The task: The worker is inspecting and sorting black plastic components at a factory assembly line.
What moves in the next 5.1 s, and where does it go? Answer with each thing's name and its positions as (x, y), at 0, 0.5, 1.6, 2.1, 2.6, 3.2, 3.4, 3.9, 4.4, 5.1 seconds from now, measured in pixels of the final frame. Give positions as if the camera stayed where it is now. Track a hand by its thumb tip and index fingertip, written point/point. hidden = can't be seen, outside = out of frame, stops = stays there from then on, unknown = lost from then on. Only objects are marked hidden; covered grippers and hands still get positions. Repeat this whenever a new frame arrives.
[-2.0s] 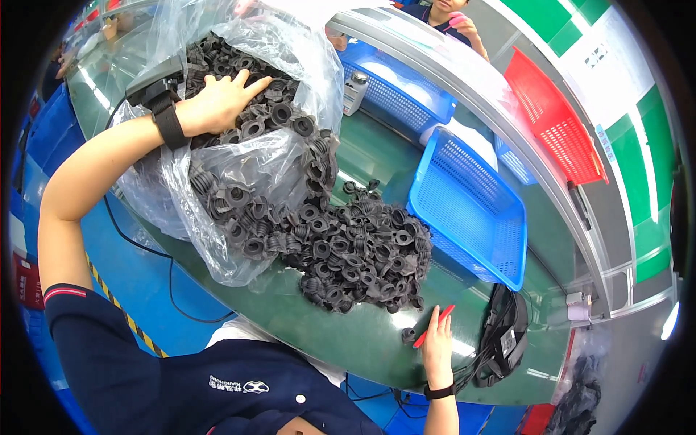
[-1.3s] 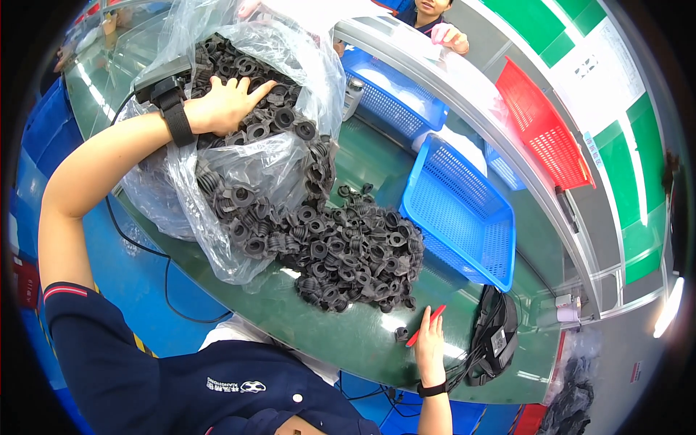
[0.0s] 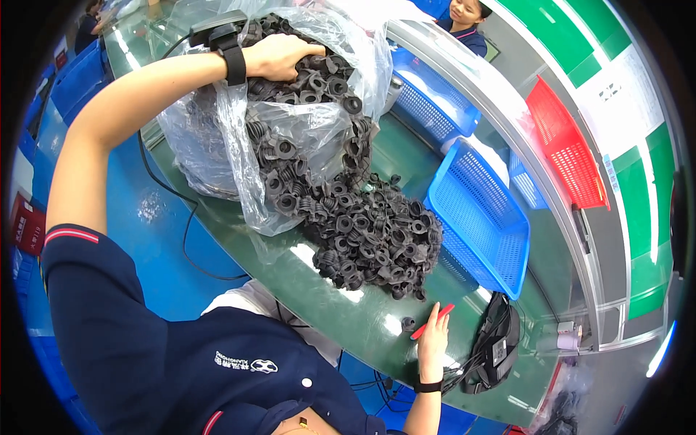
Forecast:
red craft knife: (433, 322) (431, 323) (431, 323) (432, 323) (435, 322) (446, 327) (451, 321) (446, 289) (442, 196) (388, 114)
large clump of black rubber parts: (302, 67) (302, 67) (302, 67) (302, 67) (310, 73) (306, 48) (304, 37) (293, 32) (326, 104) (329, 103)
left hand: (288, 68)/(320, 50) (283, 73)/(315, 49) (260, 103)/(312, 52) (267, 100)/(312, 57) (295, 93)/(322, 62) (292, 43)/(325, 13) (296, 24)/outside outside (323, 101)/(385, 80) (342, 129)/(389, 80)
right hand: (426, 328)/(439, 303) (425, 329)/(439, 304) (427, 329)/(439, 305) (426, 331)/(439, 305) (431, 329)/(441, 303) (438, 335)/(447, 308) (441, 327)/(450, 298) (436, 295)/(437, 260) (399, 190)/(436, 126) (334, 107)/(376, 74)

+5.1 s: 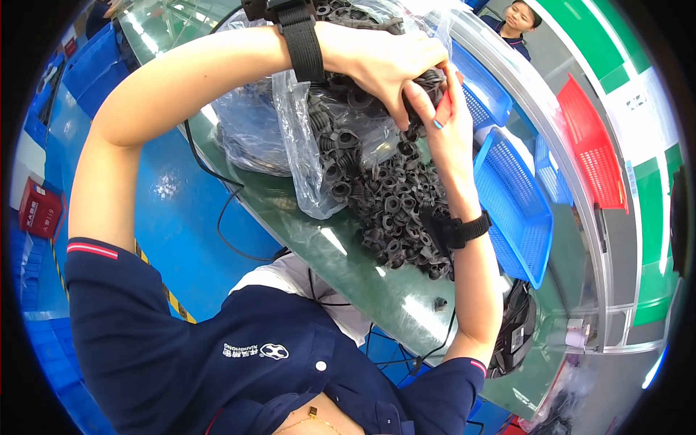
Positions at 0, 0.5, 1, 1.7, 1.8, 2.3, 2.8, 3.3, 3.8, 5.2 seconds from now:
red craft knife: (448, 102) (447, 101) (425, 99) (427, 117) (422, 123) (420, 127) (452, 93) (485, 150) (482, 259) (465, 266)
large clump of black rubber parts: (408, 87) (383, 67) (368, 68) (384, 91) (380, 94) (378, 103) (416, 57) (470, 116) (458, 240) (428, 231)
left hand: (404, 112)/(453, 70) (324, 141)/(354, 121) (310, 92)/(326, 72) (339, 80)/(418, 59) (338, 84)/(418, 64) (352, 94)/(409, 72) (403, 20)/(451, 4) (490, 97)/(532, 90) (466, 224)/(498, 232) (383, 93)/(416, 79)
right hand: (401, 90)/(435, 61) (405, 90)/(434, 72) (382, 102)/(414, 61) (383, 131)/(417, 94) (382, 138)/(414, 99) (369, 141)/(410, 106) (389, 91)/(453, 56) (446, 137)/(473, 122) (459, 260)/(477, 243) (436, 262)/(473, 244)

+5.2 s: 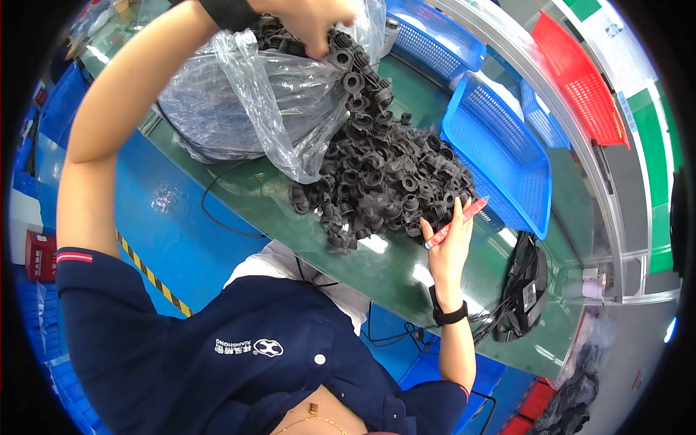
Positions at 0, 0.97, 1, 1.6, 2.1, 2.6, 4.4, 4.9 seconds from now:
red craft knife: (456, 223) hidden hidden (456, 224) (469, 223) (460, 231) (437, 242) (427, 241)
clear plastic bag of black parts: (266, 82) (266, 82) (266, 82) (266, 82) (266, 82) (266, 82) (266, 82) (253, 75)
handful of black rubber parts: (332, 38) (333, 16) (338, 13) (343, 2) (305, 38) (340, 49) hidden hidden
left hand: (315, 52)/(352, 31) (306, 12)/outside (312, 8)/outside outside (250, 55)/(291, 6) (299, 47)/(330, 19) unknown

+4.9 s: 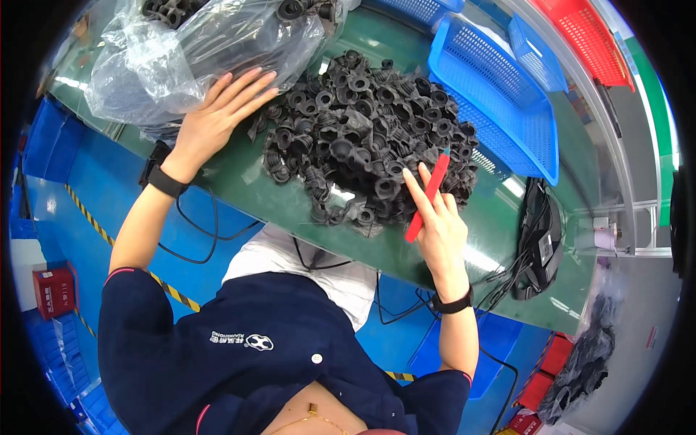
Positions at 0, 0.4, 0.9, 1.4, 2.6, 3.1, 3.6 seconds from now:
red craft knife: (428, 196) (439, 181) (464, 209) (429, 222) (476, 272) (460, 260) (449, 272)
clear plastic bag of black parts: (207, 49) (210, 44) (214, 61) stops
heap of black rubber parts: (368, 139) (368, 139) (399, 133) (388, 121) (388, 138) stops
left hand: (230, 109)/(276, 86) (247, 135)/(286, 106) (355, 183)/(374, 169) (362, 178)/(373, 167) (360, 234)/(379, 205) unknown
right hand: (427, 216)/(409, 174) (438, 198)/(428, 159) (451, 222)/(447, 189) (414, 228)/(416, 201) (485, 267)/(466, 249) (461, 253)/(445, 229) (431, 265)/(421, 240)

